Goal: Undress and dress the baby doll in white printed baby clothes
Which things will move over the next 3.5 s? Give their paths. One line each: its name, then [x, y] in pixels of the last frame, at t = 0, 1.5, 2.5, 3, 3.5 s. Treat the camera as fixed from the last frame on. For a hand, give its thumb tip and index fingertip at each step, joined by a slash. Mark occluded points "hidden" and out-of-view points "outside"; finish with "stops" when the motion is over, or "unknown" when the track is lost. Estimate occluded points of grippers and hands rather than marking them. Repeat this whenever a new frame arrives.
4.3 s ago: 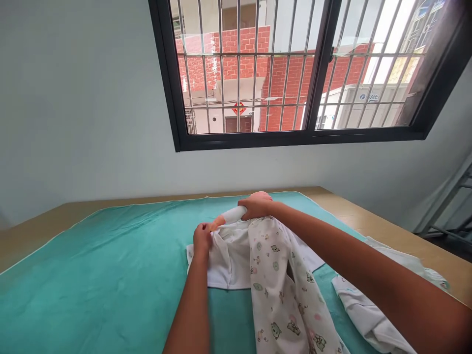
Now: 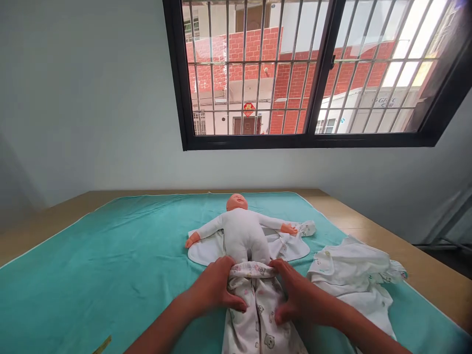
baby doll: [242, 232] [242, 232] [242, 232] [242, 232] [255, 227]
white baby pants with pale print: [257, 310] outside [189, 312] [153, 280] [136, 265]
left hand: [245, 305]/[237, 270] outside [210, 256]/[210, 241] unknown
right hand: [274, 314]/[266, 268] outside [179, 191]/[188, 196] [248, 251]/[246, 248] [276, 212]/[274, 215]

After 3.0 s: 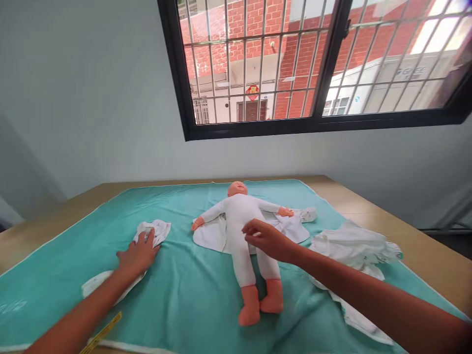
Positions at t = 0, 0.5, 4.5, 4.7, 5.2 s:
baby doll: [243, 218] [252, 214] [129, 216] stops
white baby pants with pale print: [169, 252] [152, 241] stops
white baby shirt with teal print: [348, 256] [348, 256] [252, 256] [258, 264] [284, 336]
right hand: [247, 236]/[245, 234] [277, 200]/[275, 203] [260, 225]/[256, 223] [263, 233]/[257, 233] [365, 299]/[346, 302]

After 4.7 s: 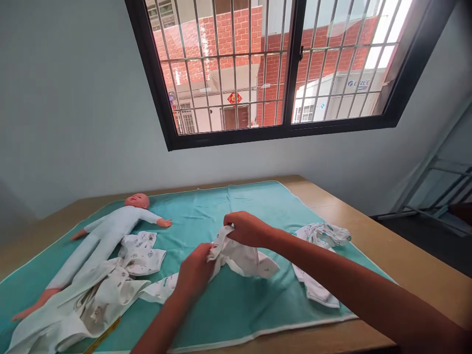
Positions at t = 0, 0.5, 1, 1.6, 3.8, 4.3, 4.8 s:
baby doll: [111, 231] [111, 231] [111, 231] [111, 231] [114, 197] [227, 214] [227, 214]
white baby shirt with teal print: [232, 258] [235, 296] [222, 240] [226, 218] [199, 217] stops
right hand: [236, 231]/[232, 231] [290, 266]/[286, 273] [245, 208]/[253, 217] [260, 214]/[264, 219] [145, 181]/[143, 189] unknown

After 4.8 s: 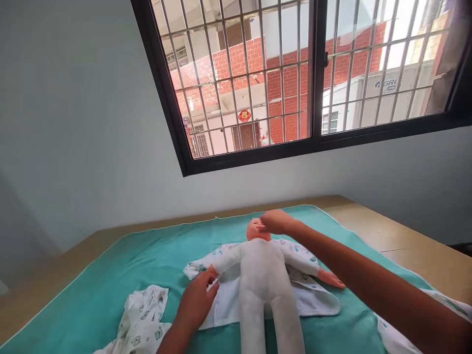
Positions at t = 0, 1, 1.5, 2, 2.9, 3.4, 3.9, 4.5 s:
baby doll: [263, 275] [264, 285] [253, 285] [252, 285] [254, 278] [252, 275] [247, 267] [242, 259]
white baby shirt with teal print: [229, 290] [221, 281] [222, 278] [223, 272] [297, 296] [300, 298] [306, 287] [312, 275]
left hand: [218, 285]/[219, 286] [208, 244]/[207, 248] [215, 237]/[217, 245] [212, 276]/[215, 261] [286, 306]/[283, 295] [285, 256]/[287, 256] unknown
right hand: [255, 240]/[260, 238] [226, 259]/[230, 256] [224, 263]/[230, 256] [247, 248]/[245, 245] [314, 302]/[310, 274] [320, 289]/[309, 261] unknown

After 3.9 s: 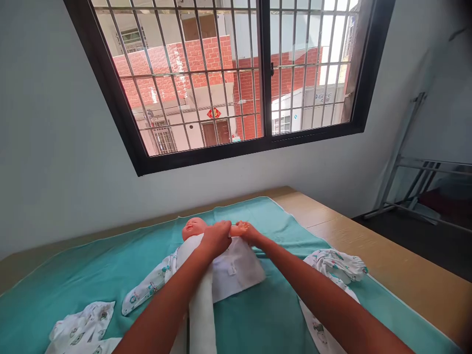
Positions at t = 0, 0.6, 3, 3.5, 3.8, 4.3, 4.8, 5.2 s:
baby doll: [194, 257] [190, 252] [198, 267] stops
white baby shirt with teal print: [243, 263] [247, 252] [223, 247] [197, 262] [224, 272] stops
white baby pants with teal print: [328, 283] [328, 283] [328, 283] [328, 283] [328, 283] [325, 300] [325, 353] outside

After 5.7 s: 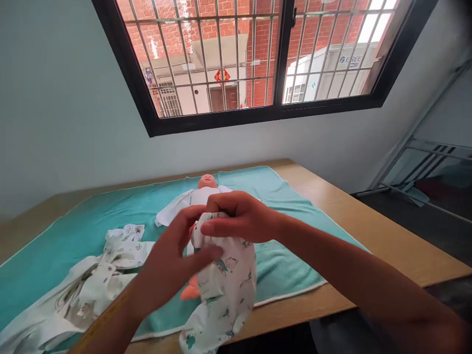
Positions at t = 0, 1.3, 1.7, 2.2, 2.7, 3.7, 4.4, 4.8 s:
white baby pants with teal print: [223, 275] [213, 293] [222, 296] [221, 303] [222, 335] [216, 314] [220, 286] [226, 285]
left hand: [211, 242]/[204, 213] [175, 254]/[188, 250] [173, 332]/[207, 292] [181, 319]/[200, 289] [204, 328]/[219, 299] [212, 282]/[210, 276] [219, 263]/[210, 244] [227, 278]/[216, 243]
right hand: [205, 229]/[223, 230] [207, 267]/[183, 275] [220, 257]/[203, 259] [207, 285]/[207, 275] outside/[213, 344] [218, 282]/[217, 277] [224, 254]/[229, 250] [225, 268]/[221, 249]

